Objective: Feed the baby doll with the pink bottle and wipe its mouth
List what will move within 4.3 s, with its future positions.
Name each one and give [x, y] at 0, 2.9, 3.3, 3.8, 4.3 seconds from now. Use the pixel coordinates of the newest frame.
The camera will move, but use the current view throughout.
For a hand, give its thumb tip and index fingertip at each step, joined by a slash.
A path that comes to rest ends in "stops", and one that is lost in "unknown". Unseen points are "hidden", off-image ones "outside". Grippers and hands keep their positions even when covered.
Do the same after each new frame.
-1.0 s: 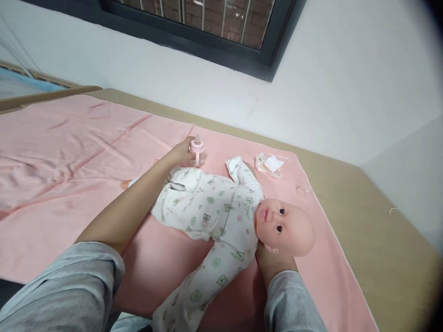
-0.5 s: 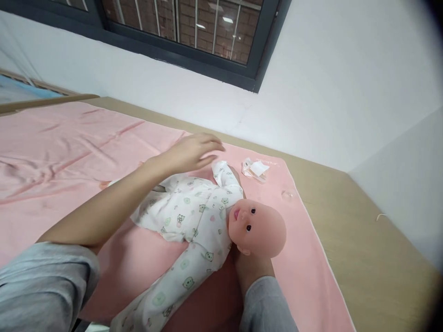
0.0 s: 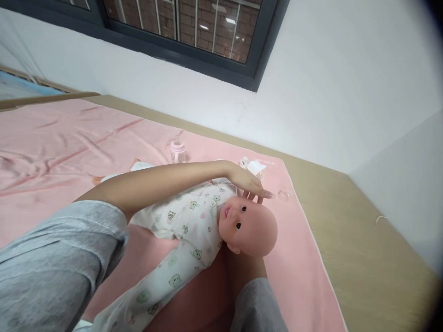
baby doll in printed pajamas: [190, 214] [183, 195] stops
white wipe: [255, 167] [255, 167] [255, 167] [256, 182] [230, 204]
left hand: [269, 201]/[261, 210] [279, 179]/[269, 200] [237, 148]/[241, 172] [232, 178]/[235, 169] [222, 209]/[226, 200]
right hand: [231, 230]/[233, 237] [260, 182]/[255, 176] [266, 178]/[262, 177] [260, 173]/[269, 176] [234, 195]/[238, 185]

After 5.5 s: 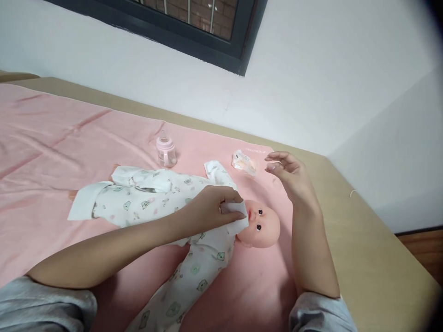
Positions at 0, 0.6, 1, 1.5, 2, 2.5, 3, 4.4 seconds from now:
white wipe: [237, 216] [242, 216] [242, 216] [240, 212] [240, 208] [243, 206] [246, 213] [242, 213]
left hand: [240, 214]/[237, 213] [238, 215]/[248, 216] [238, 215]/[246, 219] [238, 212]/[242, 214] [238, 209]/[238, 214] [232, 206]/[244, 211] [235, 212]/[252, 215] [233, 214]/[240, 225]
right hand: [268, 166]/[269, 157] [262, 169]/[263, 164] [256, 174]/[256, 172] [255, 174]/[256, 174] [250, 181]/[247, 182] stops

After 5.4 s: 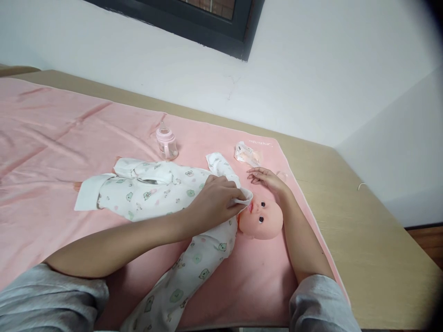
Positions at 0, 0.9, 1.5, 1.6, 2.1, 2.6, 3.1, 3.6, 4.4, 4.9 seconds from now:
white wipe: [244, 198] [245, 197] [250, 204] [248, 204] [249, 201] [245, 190] [234, 172] [253, 151] stops
left hand: [241, 204]/[240, 208] [241, 201]/[244, 204] [237, 206]/[253, 209] [238, 206]/[252, 208] [236, 204]/[251, 207] [234, 195]/[247, 198] [218, 172]/[232, 173] [181, 123]/[190, 124] [159, 147]/[163, 126] [162, 150]/[168, 133]
right hand: [252, 174]/[249, 172] [253, 173]/[249, 172] [253, 173]/[249, 172] [253, 173]/[249, 172] [253, 173]/[249, 172] [257, 168]/[252, 163] [237, 182]/[237, 178] [252, 151]/[261, 146] [262, 151]/[261, 150] [277, 173]/[294, 166]

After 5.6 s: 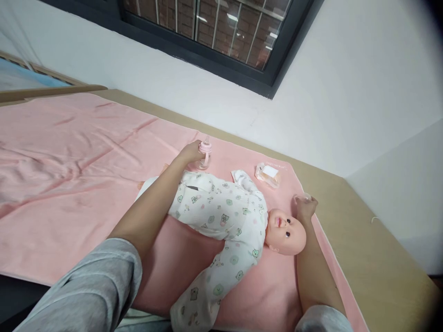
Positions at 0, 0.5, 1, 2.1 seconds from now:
pink baby bottle: [204, 154] [225, 145] [257, 175] [270, 185]
clear bottle cap: [302, 199] [330, 181] [312, 173] [303, 177]
left hand: [208, 157]/[205, 146] [228, 150]/[229, 135] [256, 183]/[264, 165] [277, 195]/[278, 169]
right hand: [296, 198]/[309, 197] [321, 178]/[333, 177] [299, 181]/[322, 158] [276, 193]/[317, 160]

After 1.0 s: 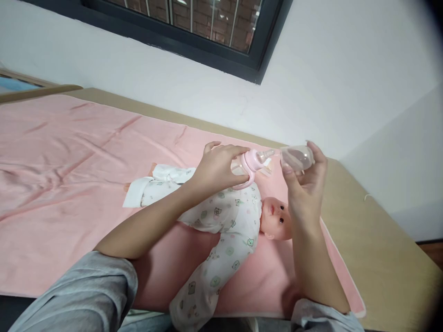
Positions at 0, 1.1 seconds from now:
pink baby bottle: [246, 165] [258, 174]
clear bottle cap: [296, 158] [286, 163]
left hand: [244, 174]/[251, 155] [265, 184]/[264, 157]
right hand: [286, 168]/[308, 141] [262, 182]/[303, 143]

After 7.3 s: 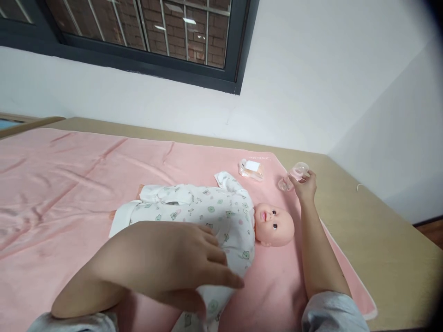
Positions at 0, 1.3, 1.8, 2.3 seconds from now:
pink baby bottle: [291, 180] [237, 187] [189, 155] [174, 164]
clear bottle cap: [300, 172] [261, 179] [289, 174] [284, 187]
right hand: [289, 177]/[304, 171] [248, 195]/[256, 170] [282, 176]/[291, 174] [276, 188]/[291, 184]

